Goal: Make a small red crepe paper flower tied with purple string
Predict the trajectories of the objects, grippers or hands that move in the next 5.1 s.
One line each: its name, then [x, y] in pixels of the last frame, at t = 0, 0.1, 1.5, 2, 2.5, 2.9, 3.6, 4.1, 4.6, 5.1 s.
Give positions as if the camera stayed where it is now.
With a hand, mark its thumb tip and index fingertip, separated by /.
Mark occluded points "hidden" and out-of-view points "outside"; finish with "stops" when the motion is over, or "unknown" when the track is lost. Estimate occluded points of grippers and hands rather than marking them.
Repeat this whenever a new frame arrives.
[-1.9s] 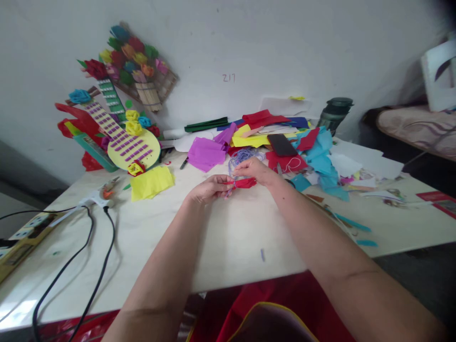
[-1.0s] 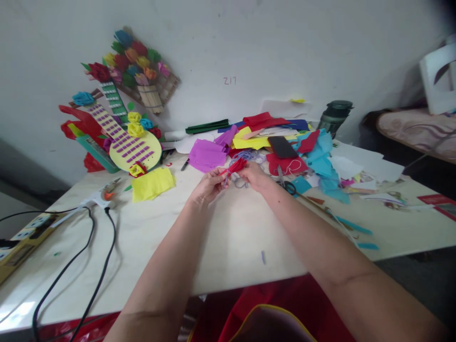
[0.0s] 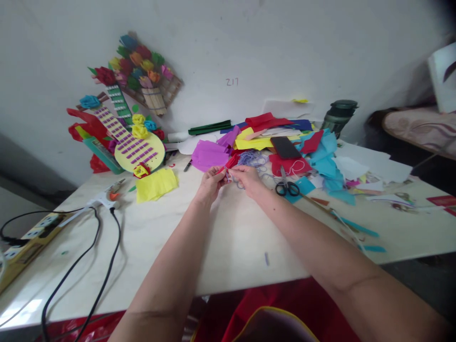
folded red crepe paper: [229, 165] [230, 166] [224, 173] [221, 170] stops
right hand: [228, 170]/[229, 171] [228, 170]/[229, 172] [229, 175]/[228, 179] [229, 173]/[225, 177] [229, 174]/[225, 173] [224, 183]/[229, 182] [231, 172]/[233, 177] [228, 172]/[230, 175] [226, 180]/[226, 183] [227, 179]/[225, 179]

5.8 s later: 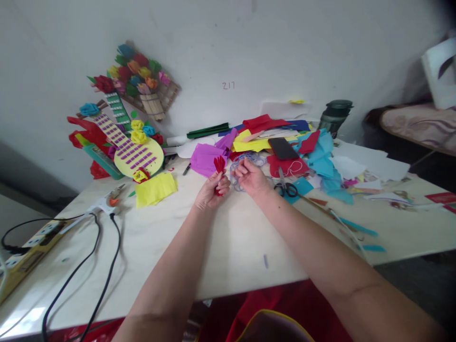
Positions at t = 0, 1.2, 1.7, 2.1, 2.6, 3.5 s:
folded red crepe paper: [219, 173] [244, 178] [229, 174] [223, 179] [225, 180] [218, 177]
purple string: [236, 171] [242, 164] [241, 169] stops
left hand: [223, 174]/[224, 173] [249, 182]/[251, 182] [235, 175]/[235, 176] [230, 179]/[227, 178] [230, 180]/[229, 179] [223, 175]/[219, 177]
right hand: [244, 154]/[239, 166] [246, 159]/[249, 165] [246, 158]/[247, 165] [240, 159]/[241, 167] [250, 159]/[250, 162] [225, 185]/[225, 184]

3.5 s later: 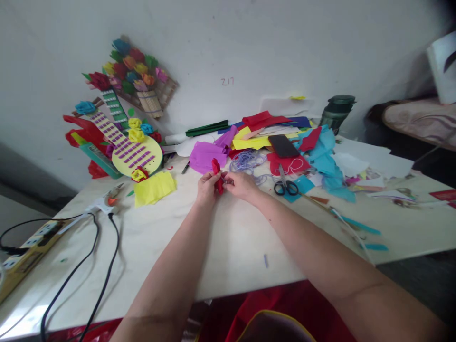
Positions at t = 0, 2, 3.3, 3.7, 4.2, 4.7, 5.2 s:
folded red crepe paper: [217, 176] [234, 174] [235, 174] [230, 174] [230, 174] [229, 172] [222, 170]
left hand: [222, 174]/[218, 175] [234, 179]/[234, 173] [233, 175]/[230, 171] [230, 172]/[225, 169] [224, 169]/[228, 174] [231, 177]/[229, 173] [222, 175]/[222, 173]

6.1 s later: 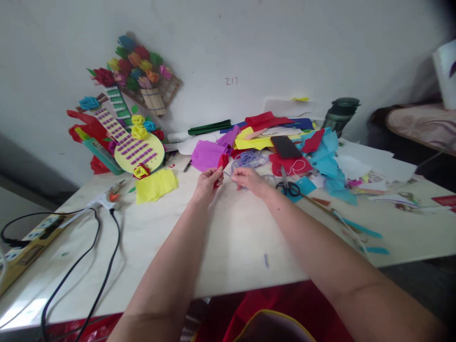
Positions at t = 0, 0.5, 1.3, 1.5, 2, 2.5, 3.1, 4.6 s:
folded red crepe paper: [221, 168] [222, 169] [219, 171] [224, 169] [251, 177] [249, 175] [230, 173] [223, 181]
left hand: [224, 170]/[221, 173] [226, 173]/[222, 173] [224, 174]/[222, 173] [227, 175]/[225, 170] [253, 184]/[251, 180] [251, 181]/[248, 176] [233, 179]/[231, 173] [225, 185]/[225, 182]
right hand: [231, 178]/[235, 181] [231, 181]/[233, 184] [234, 170]/[239, 175] [244, 156]/[247, 167] [256, 146]/[253, 161] [249, 151]/[251, 164] [243, 160]/[245, 170] [223, 174]/[225, 181]

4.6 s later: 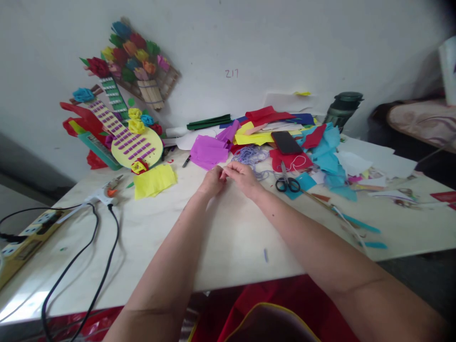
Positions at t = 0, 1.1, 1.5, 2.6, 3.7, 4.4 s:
folded red crepe paper: [223, 177] [244, 173] [229, 170] [235, 176] [227, 183] [227, 187]
left hand: [224, 180]/[225, 177] [240, 178]/[243, 175] [231, 169]/[234, 170] [232, 172]/[228, 176] [224, 170]/[224, 173] [223, 170]/[221, 173]
right hand: [223, 170]/[224, 177] [237, 168]/[241, 170] [234, 168]/[236, 169] [234, 176]/[232, 170] [229, 181]/[224, 179] [224, 181]/[223, 187]

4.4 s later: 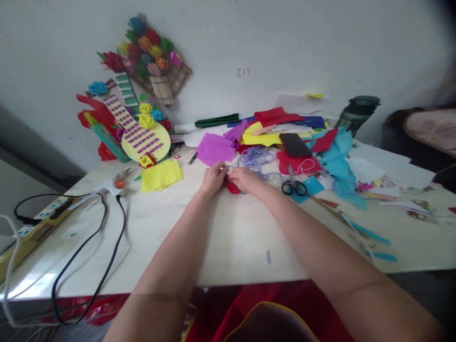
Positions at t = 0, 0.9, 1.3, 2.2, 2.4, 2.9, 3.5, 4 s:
right hand: [230, 180]/[228, 185] [230, 180]/[226, 181] [228, 181]/[225, 182] [231, 172]/[230, 173] [231, 173]/[231, 173] [231, 178]/[231, 175] [232, 175]/[233, 173] [231, 172]/[231, 170]

